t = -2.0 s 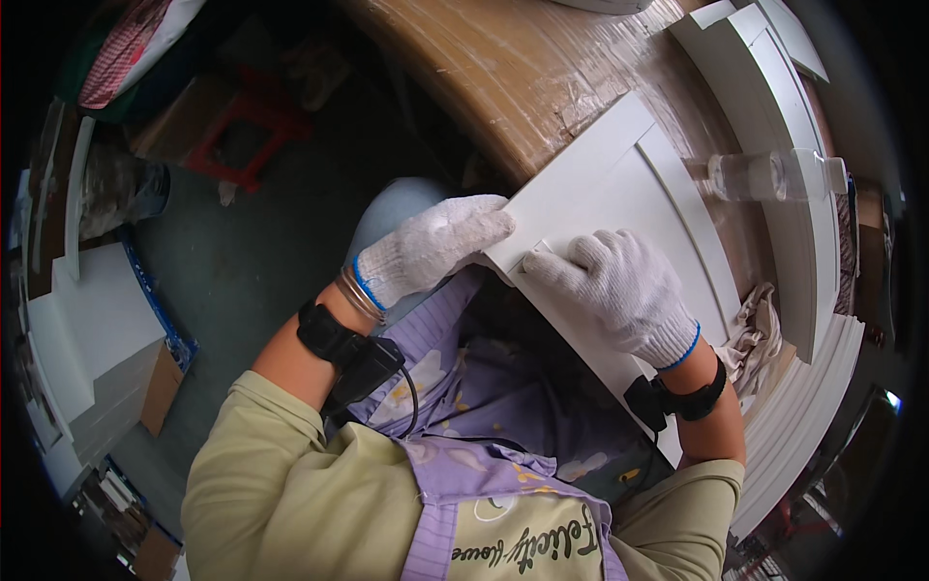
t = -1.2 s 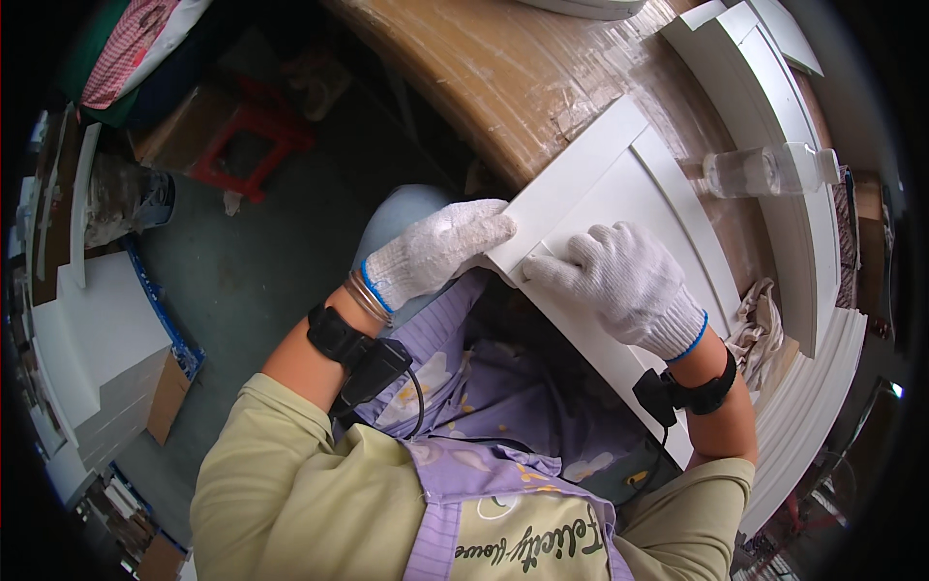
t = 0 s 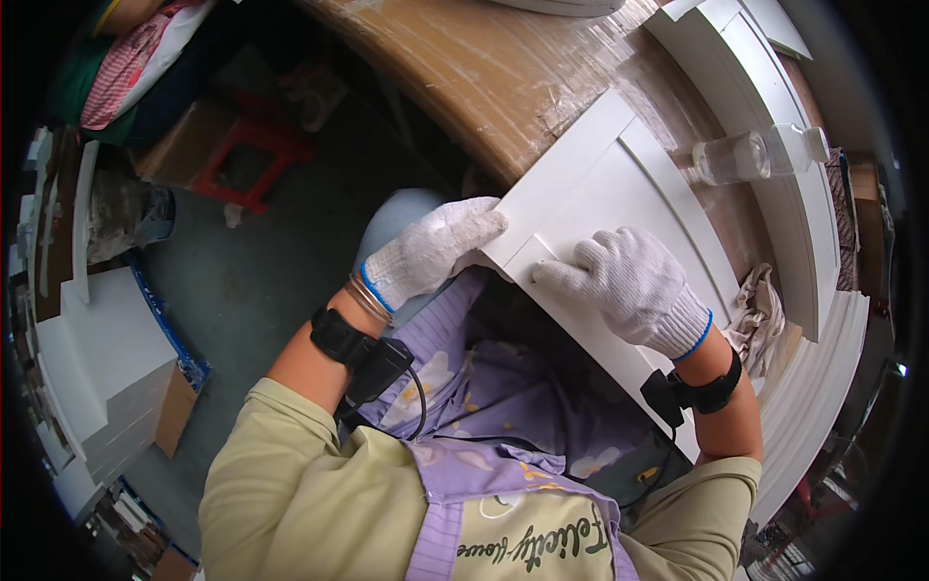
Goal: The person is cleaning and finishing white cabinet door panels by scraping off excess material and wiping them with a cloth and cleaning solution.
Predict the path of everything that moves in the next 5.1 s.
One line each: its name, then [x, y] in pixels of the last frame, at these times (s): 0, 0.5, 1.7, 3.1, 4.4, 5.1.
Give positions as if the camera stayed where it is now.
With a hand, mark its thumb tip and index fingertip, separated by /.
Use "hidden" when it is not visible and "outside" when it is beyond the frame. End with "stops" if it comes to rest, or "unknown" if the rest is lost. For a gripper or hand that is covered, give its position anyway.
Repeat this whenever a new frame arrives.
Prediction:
white cabinet door panel: hidden [656, 272] [660, 274] [665, 271] [679, 310] [686, 313]
beige wiping cloth: [758, 320] [758, 320] [758, 320] [758, 320] [758, 320] [620, 278]
thin metal scraper blade: [537, 270] [535, 257] [555, 292] [547, 296] hidden hidden
right hand: [581, 276]/[536, 268] [574, 276]/[537, 266] [592, 304]/[561, 292] [573, 306]/[547, 290] [757, 241]/[777, 222] [620, 228]/[664, 192]

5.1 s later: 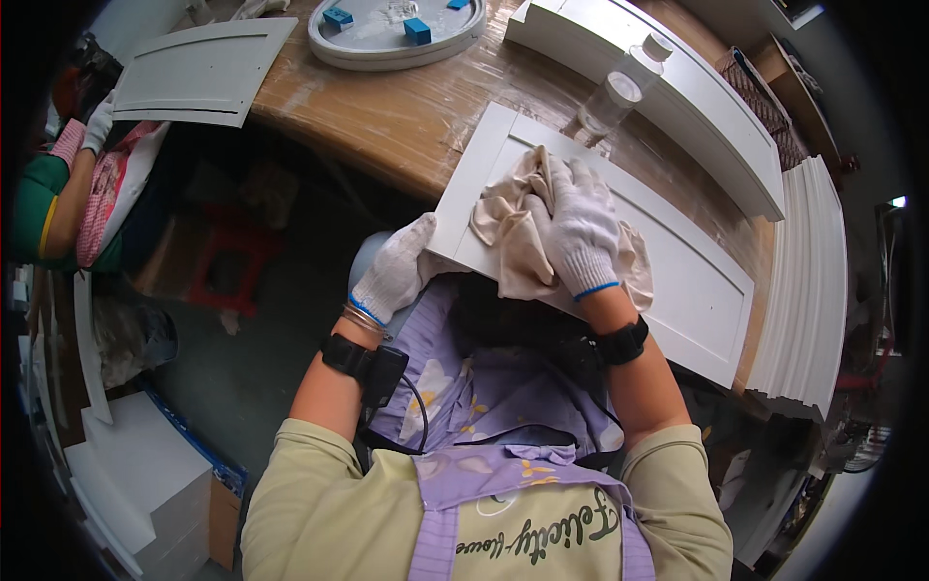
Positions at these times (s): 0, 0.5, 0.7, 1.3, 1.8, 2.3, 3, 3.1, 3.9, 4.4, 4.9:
white cabinet door panel: [627, 247] [626, 249] [635, 261] [620, 265] [666, 266] [742, 239] [652, 220] [652, 247] [648, 278] [653, 280] [654, 283]
beige wiping cloth: [534, 229] [577, 256] [535, 263] [722, 332] [746, 468] [793, 264] [733, 309] [735, 340] [674, 271] [643, 446] [604, 299]
left hand: [423, 216]/[456, 216] [421, 222]/[460, 227] [428, 234]/[446, 226] [411, 230]/[422, 214] [514, 237]/[557, 222] [617, 133]/[598, 106] [439, 135]/[434, 136] [456, 149]/[464, 158] [470, 275]/[485, 282] [436, 265]/[487, 279] [444, 267]/[480, 269]
right hand: [540, 205]/[561, 161] [558, 201]/[557, 167] [433, 268]/[436, 205] [733, 331]/[739, 329] [741, 420]/[732, 410] [705, 165]/[707, 147] [764, 284]/[755, 273] [767, 294]/[757, 289] [627, 263]/[662, 237] [639, 360]/[605, 352] [502, 285]/[519, 229]

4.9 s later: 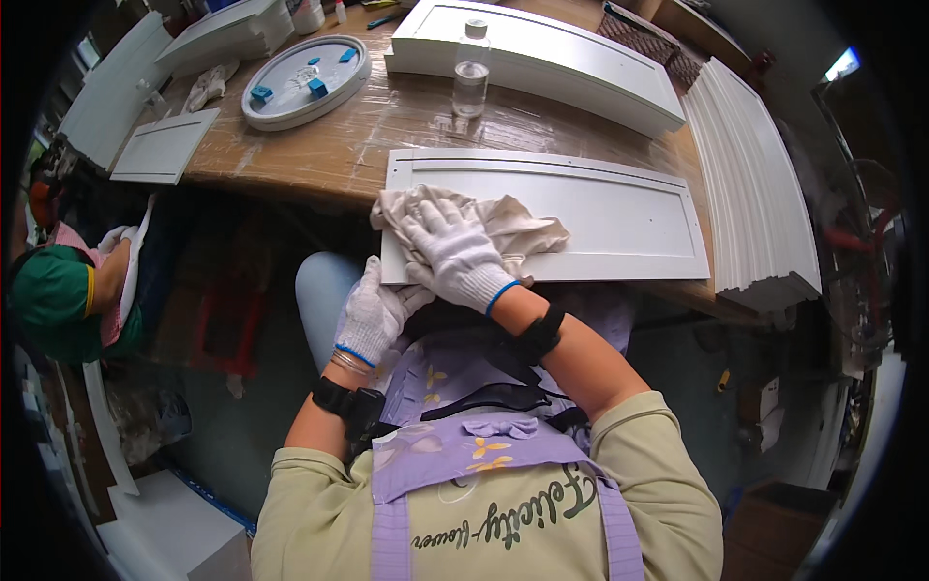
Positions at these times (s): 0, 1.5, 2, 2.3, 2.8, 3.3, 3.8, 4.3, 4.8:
white cabinet door panel: [559, 218] [530, 191] [507, 199] [503, 198] stops
beige wiping cloth: [486, 229] [689, 235] stops
thin metal scraper blade: hidden hidden [418, 158] [411, 153] [409, 153] [410, 187] [414, 168] [418, 174] [409, 177]
left hand: [371, 256]/[404, 254] [395, 260]/[420, 258] [404, 271]/[425, 264] stops
right hand: [422, 258]/[423, 210] [531, 113]/[533, 108] [447, 164]/[431, 150] [433, 166]/[410, 150] [433, 165]/[408, 147] [438, 195]/[406, 184] [440, 185]/[413, 162] [449, 186]/[418, 168] [433, 198]/[406, 174]

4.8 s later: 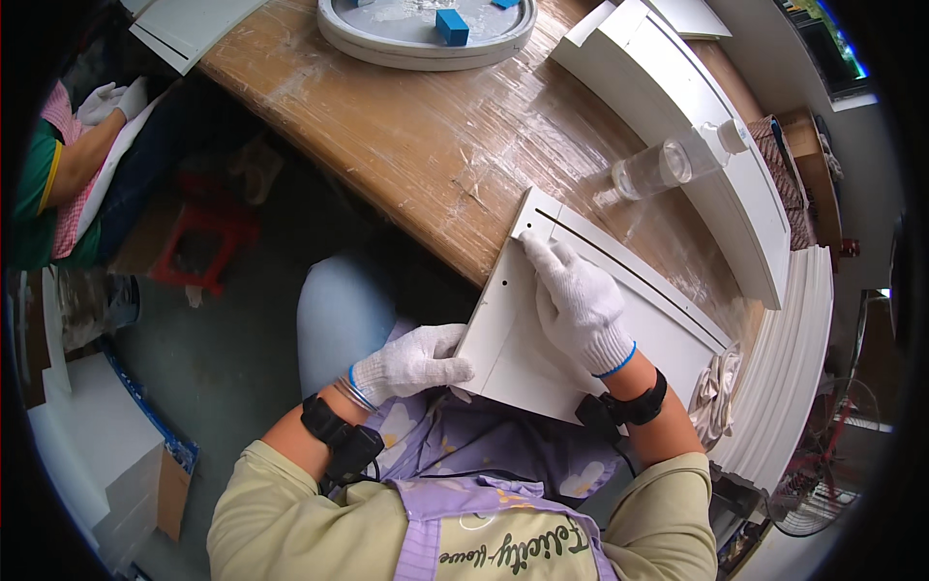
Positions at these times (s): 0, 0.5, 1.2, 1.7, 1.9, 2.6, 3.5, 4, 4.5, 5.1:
white cabinet door panel: [610, 331] [621, 339] [622, 335] [623, 334] [623, 335] [624, 334] [625, 343] [625, 343] [618, 345] [617, 337]
thin metal scraper blade: [525, 241] [468, 336] [495, 300] [478, 335] [475, 349] [476, 345] [491, 388] [508, 278] [470, 327] [472, 326]
left hand: [474, 374]/[491, 345] [477, 395]/[496, 349] [477, 382]/[491, 362] [474, 369]/[488, 362] [472, 369]/[487, 364] [475, 364]/[487, 362] [475, 398]/[481, 387] [429, 334]/[427, 292] [465, 367]/[481, 366] [471, 381]/[486, 371]
right hand: [542, 286]/[525, 236] [512, 369]/[471, 328] [518, 363]/[486, 310] [515, 377]/[483, 330] [517, 381]/[479, 341] [514, 382]/[479, 344] [499, 411]/[487, 388] [523, 319]/[512, 292] [495, 362]/[471, 323] [513, 347]/[477, 321]

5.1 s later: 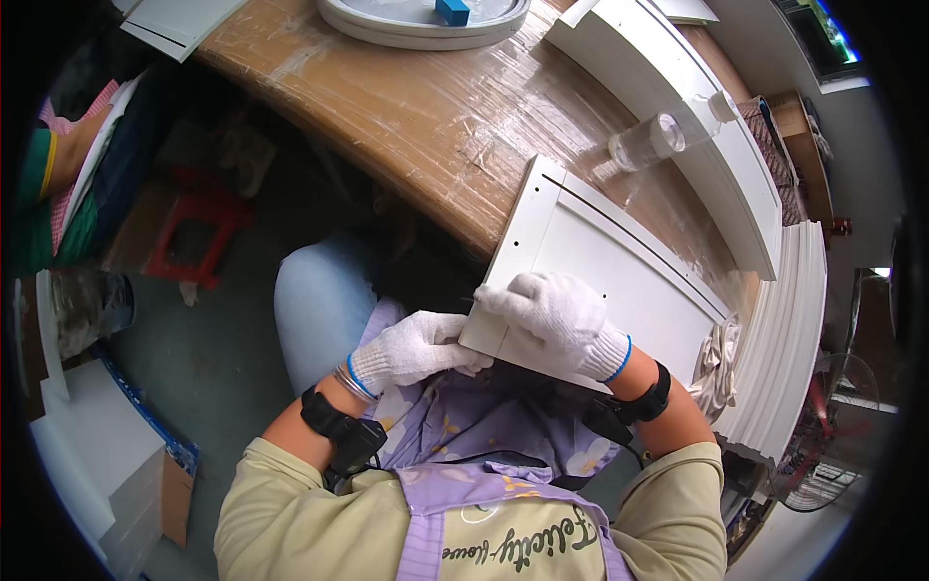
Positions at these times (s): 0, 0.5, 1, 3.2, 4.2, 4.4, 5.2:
thin metal scraper blade: [479, 298] [504, 341] [552, 287] [580, 181] [576, 190] [574, 189] [551, 193]
left hand: [480, 355]/[494, 345] [439, 289]/[459, 271] [467, 284]/[474, 289] [489, 343]/[493, 331] [490, 335]/[494, 327] [492, 334]/[493, 327] [496, 324]/[499, 320]
right hand: [521, 318]/[484, 293] [531, 355]/[508, 334] [561, 308]/[560, 289] [598, 200]/[585, 180] [590, 210]/[576, 193] [587, 213]/[574, 192] [561, 224]/[548, 197]

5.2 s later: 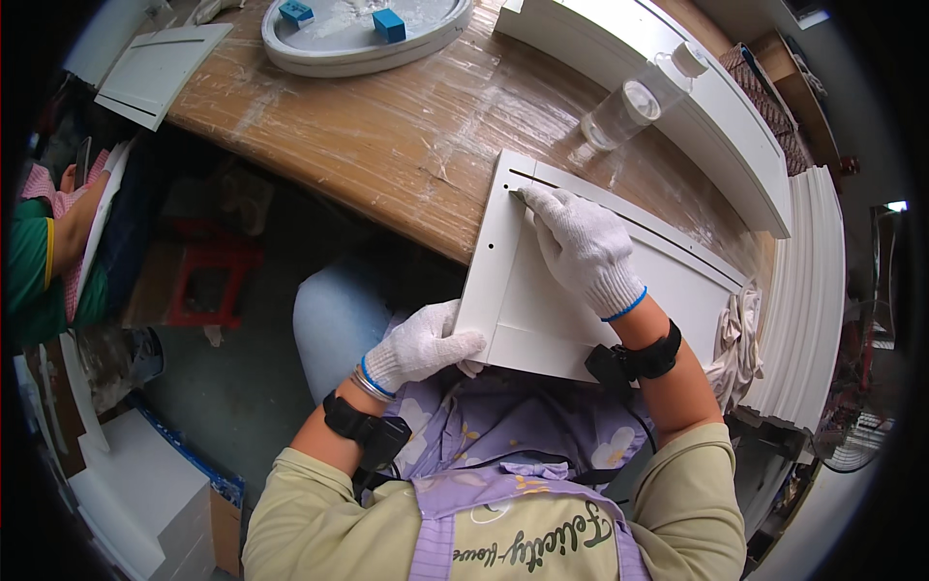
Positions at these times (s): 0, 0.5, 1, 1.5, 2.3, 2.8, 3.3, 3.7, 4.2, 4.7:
white cabinet door panel: [624, 290] [625, 292] [625, 292] [629, 295] [643, 309] [642, 314] stops
thin metal scraper blade: [523, 196] [518, 196] [516, 190] [676, 338] [625, 375] [531, 368] [580, 367] [650, 365] [596, 357] [540, 361]
left hand: [485, 337]/[493, 330] [485, 339]/[494, 330] [483, 338]/[492, 330] [474, 315]/[484, 297] [507, 351]/[518, 325] [501, 355]/[516, 339] [497, 346]/[516, 345] [494, 345]/[523, 345] [497, 346]/[524, 345] [504, 347]/[520, 336]
right hand: [539, 225]/[520, 201] [540, 223]/[521, 197] [531, 219]/[514, 196] [675, 331]/[666, 337] [636, 384]/[638, 384] [551, 396]/[553, 361] [570, 400]/[581, 358] [630, 384]/[650, 353] [585, 389]/[596, 350] [571, 384]/[552, 358]

